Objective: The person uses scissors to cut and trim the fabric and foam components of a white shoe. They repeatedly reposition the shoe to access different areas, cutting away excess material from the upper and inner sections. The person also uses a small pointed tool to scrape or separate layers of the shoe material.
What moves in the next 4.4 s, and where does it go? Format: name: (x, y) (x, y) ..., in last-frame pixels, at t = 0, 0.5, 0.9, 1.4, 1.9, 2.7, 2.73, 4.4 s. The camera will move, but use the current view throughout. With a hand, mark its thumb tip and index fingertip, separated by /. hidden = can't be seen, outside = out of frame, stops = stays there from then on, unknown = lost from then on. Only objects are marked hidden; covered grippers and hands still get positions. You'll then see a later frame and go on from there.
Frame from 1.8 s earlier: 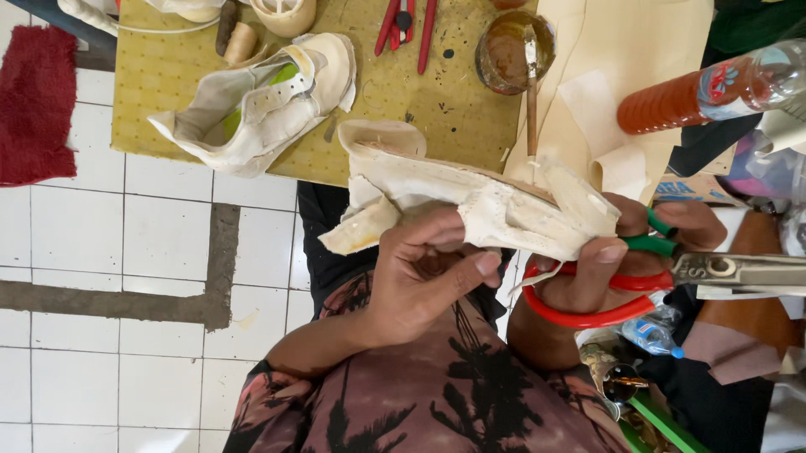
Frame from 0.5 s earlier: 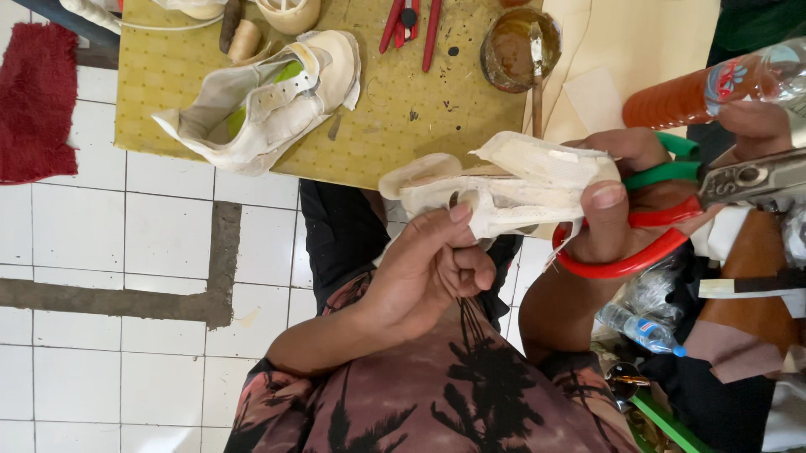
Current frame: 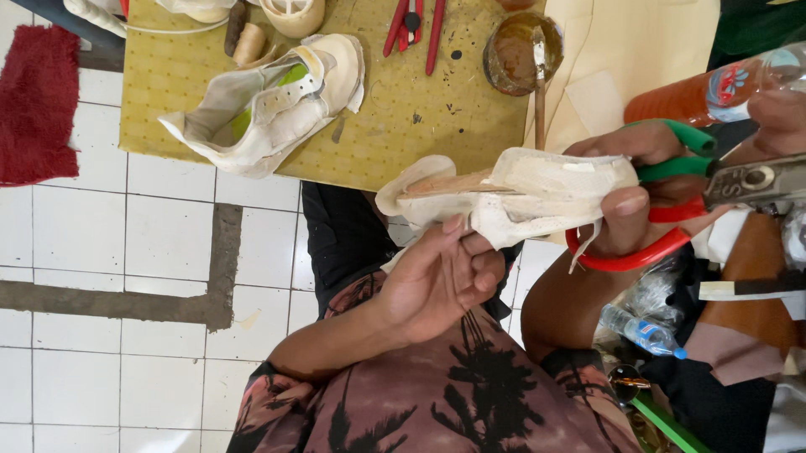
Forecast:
white sneaker with peeling layers: (504, 195) (534, 138) (500, 166) (458, 208) (445, 250) (435, 239) (436, 239) (425, 245)
red and green handled scissors: (705, 191) (751, 189) (744, 196) (689, 220) (662, 206) (645, 230) stops
left hand: (467, 228)/(472, 251) (490, 268)/(501, 215) (439, 241)/(436, 249) (491, 284)/(507, 208) (514, 305)/(531, 245) (542, 265)/(566, 189) (539, 263)/(567, 190) (507, 278)/(538, 219)
right hand: (590, 181)/(572, 233) (679, 179)/(728, 149) (625, 213)/(707, 173) (570, 217)/(639, 231) (573, 212)/(608, 220) (553, 246)/(613, 225) (556, 248)/(608, 225) (547, 234)/(591, 213)

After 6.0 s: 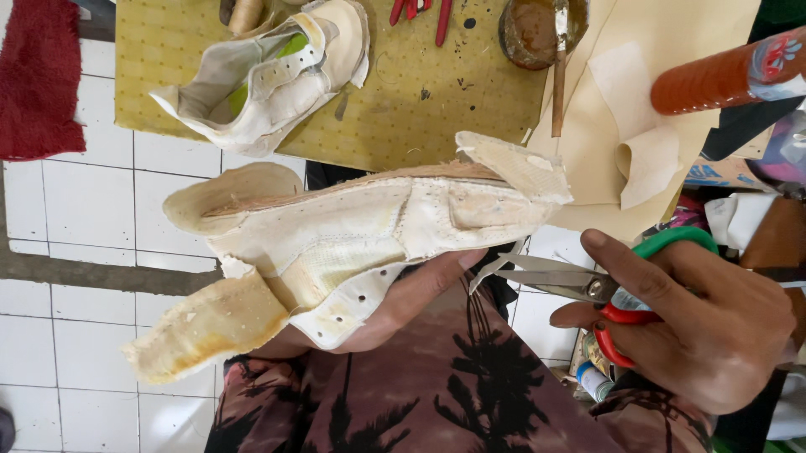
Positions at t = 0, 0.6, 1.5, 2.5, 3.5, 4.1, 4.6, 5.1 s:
white sneaker with peeling layers: (359, 239) (422, 182) (375, 220) (361, 219) (353, 213) (346, 216) (407, 163) (407, 172)
red and green handled scissors: (611, 292) (618, 206) (622, 263) (615, 264) (606, 246) (605, 247) (643, 215) (645, 206)
left hand: (472, 276)/(471, 182) (447, 209)/(462, 191) (415, 276)/(485, 264) (399, 266)/(481, 258) (395, 268)/(469, 243) (377, 238)/(463, 237) (468, 186)/(474, 221) (468, 208)/(455, 247)
right hand: (559, 305)/(589, 260) (570, 241)/(601, 193) (654, 299)/(578, 269) (583, 291)/(604, 245) (557, 267)/(597, 205) (559, 270)/(588, 211) (558, 246)/(626, 193) (559, 185)/(629, 181)

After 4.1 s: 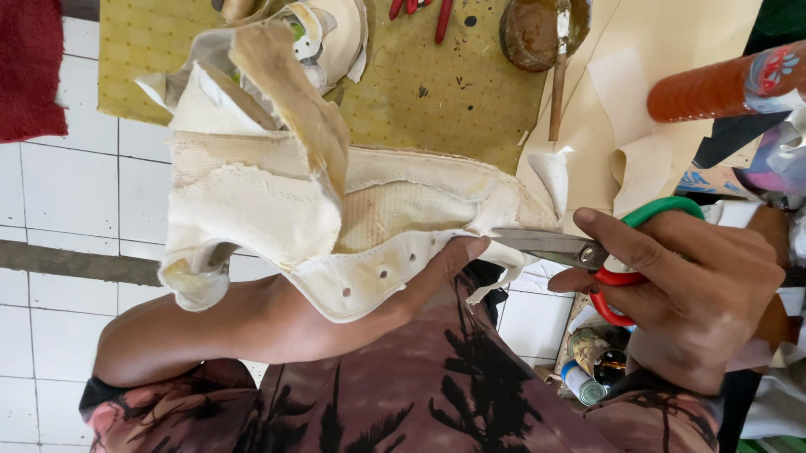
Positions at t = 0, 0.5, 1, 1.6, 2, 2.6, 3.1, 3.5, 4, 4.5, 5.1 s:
white sneaker with peeling layers: (340, 216) (406, 167) (405, 174) (395, 177) (387, 177) (357, 122) (372, 115) (402, 115) (403, 153) (390, 158) (380, 161)
red and green handled scissors: (602, 257) (642, 227) (645, 218) (651, 202) (628, 193) (556, 136) (573, 153) (525, 167) (530, 195) (562, 298) (566, 310)
left hand: (371, 240)/(460, 241) (469, 193)/(473, 227) (467, 214)/(452, 253) (466, 234)/(436, 220) (460, 229)/(476, 239) (474, 190)/(384, 191) (432, 203)/(499, 189) (450, 188)/(459, 179) (458, 241)/(458, 218) (447, 274)/(452, 243) (447, 245)/(429, 252)
right hand: (555, 278)/(586, 220) (556, 255)/(625, 203) (559, 193)/(630, 193) (551, 182)/(627, 175) (541, 191)/(597, 173) (511, 195)/(523, 144) (542, 202)/(538, 156) (499, 192)/(508, 170) (522, 238)/(511, 202) (548, 328)/(557, 280) (556, 338)/(568, 282)

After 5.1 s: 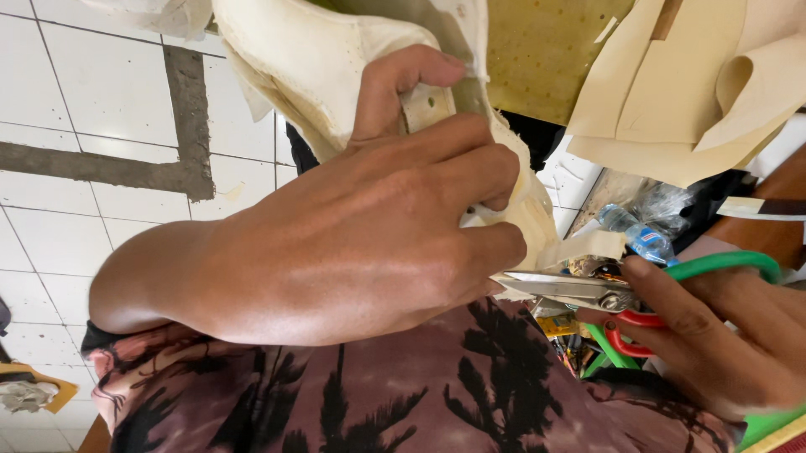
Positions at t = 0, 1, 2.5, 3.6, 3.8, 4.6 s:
white sneaker with peeling layers: (397, 94) (407, 99) (409, 120) (399, 119) (399, 121) (384, 116)
red and green handled scissors: (627, 299) (633, 309) (646, 327) (645, 334) (645, 335) (647, 327)
left hand: (498, 243)/(471, 259) (497, 247)/(467, 272) (498, 280)/(449, 315) (506, 291)/(453, 322) (514, 291)/(447, 326) (501, 258)/(453, 307)
right hand: (604, 328)/(639, 267) (630, 349)/(642, 280) (648, 363)/(658, 306) (651, 362)/(668, 314) (657, 365)/(666, 318) (651, 359)/(670, 311)

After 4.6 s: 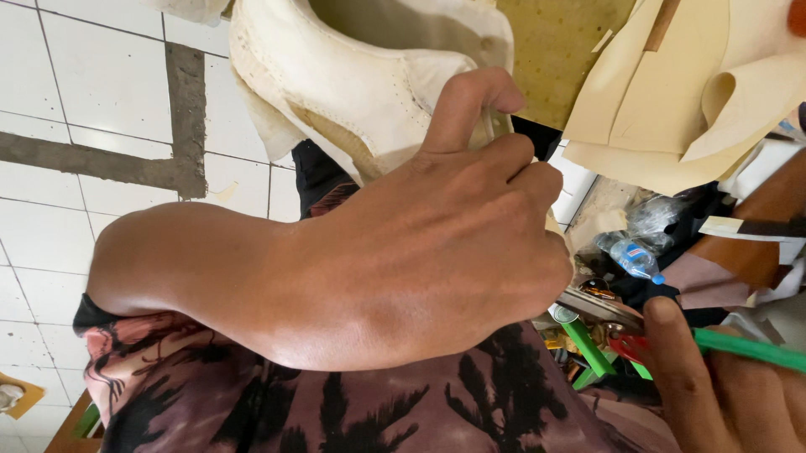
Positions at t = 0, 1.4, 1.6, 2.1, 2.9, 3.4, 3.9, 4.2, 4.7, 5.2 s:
white sneaker with peeling layers: (397, 101) (516, 126) (483, 106) (457, 115) (342, 94) (346, 89) (354, 90) (363, 91) (371, 94) (374, 92)
red and green handled scissors: (636, 325) (746, 245) (739, 214) (708, 185) (711, 222) (657, 299) (672, 317) (673, 323) (676, 328) (685, 330)
left hand: (502, 243)/(455, 287) (594, 242)/(581, 190) (603, 188)/(608, 202) (551, 196)/(593, 102) (505, 237)/(587, 209) (483, 272)/(586, 253) (488, 288)/(574, 278) (507, 306)/(583, 289) (499, 292)/(596, 293) (510, 297)/(594, 294)
right hand: (639, 357)/(658, 309) (683, 256)/(717, 193) (652, 260)/(711, 194) (597, 202)/(649, 191) (715, 278)/(694, 175) (677, 335)/(680, 272) (690, 372)/(700, 282) (689, 399)/(698, 295) (717, 364)/(708, 291) (708, 366)/(726, 294)

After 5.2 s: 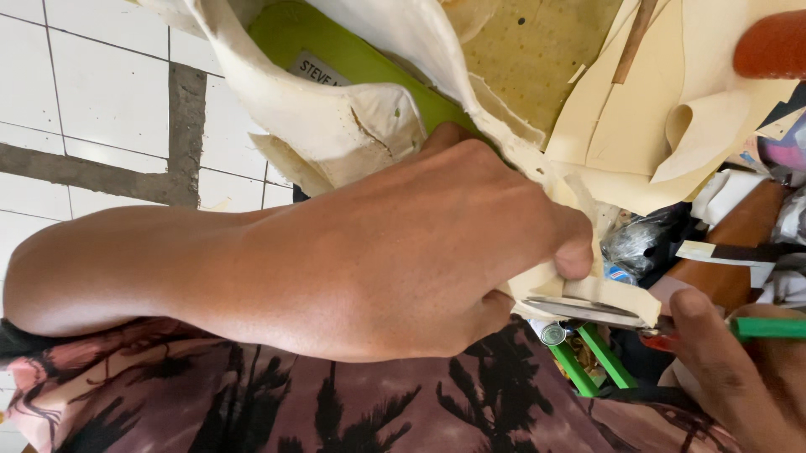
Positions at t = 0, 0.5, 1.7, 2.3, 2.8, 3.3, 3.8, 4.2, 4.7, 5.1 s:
white sneaker with peeling layers: (384, 103) (383, 97) (381, 102) (388, 105) (342, 93) (400, 104) (397, 100) (396, 101) (401, 100) (406, 97)
red and green handled scissors: (655, 327) (655, 323) (644, 325) (698, 277) (662, 293) (645, 303) (642, 303) (647, 305) (648, 301) (657, 299)
left hand: (499, 281)/(570, 280) (505, 267)/(558, 271) (493, 273)/(568, 274) (501, 247)/(580, 221) (503, 270)/(558, 232) (471, 293)/(552, 286) (520, 264)/(575, 234) (519, 263)/(568, 233) (520, 254)/(572, 221) (534, 276)/(675, 129)
right hand: (677, 362)/(687, 292) (676, 349)/(685, 287) (676, 360)/(666, 304) (632, 302)/(674, 268) (620, 310)/(633, 289) (687, 271)/(660, 257) (669, 310)/(652, 264) (675, 337)/(655, 279) (642, 329)/(666, 277) (687, 317)/(670, 265)

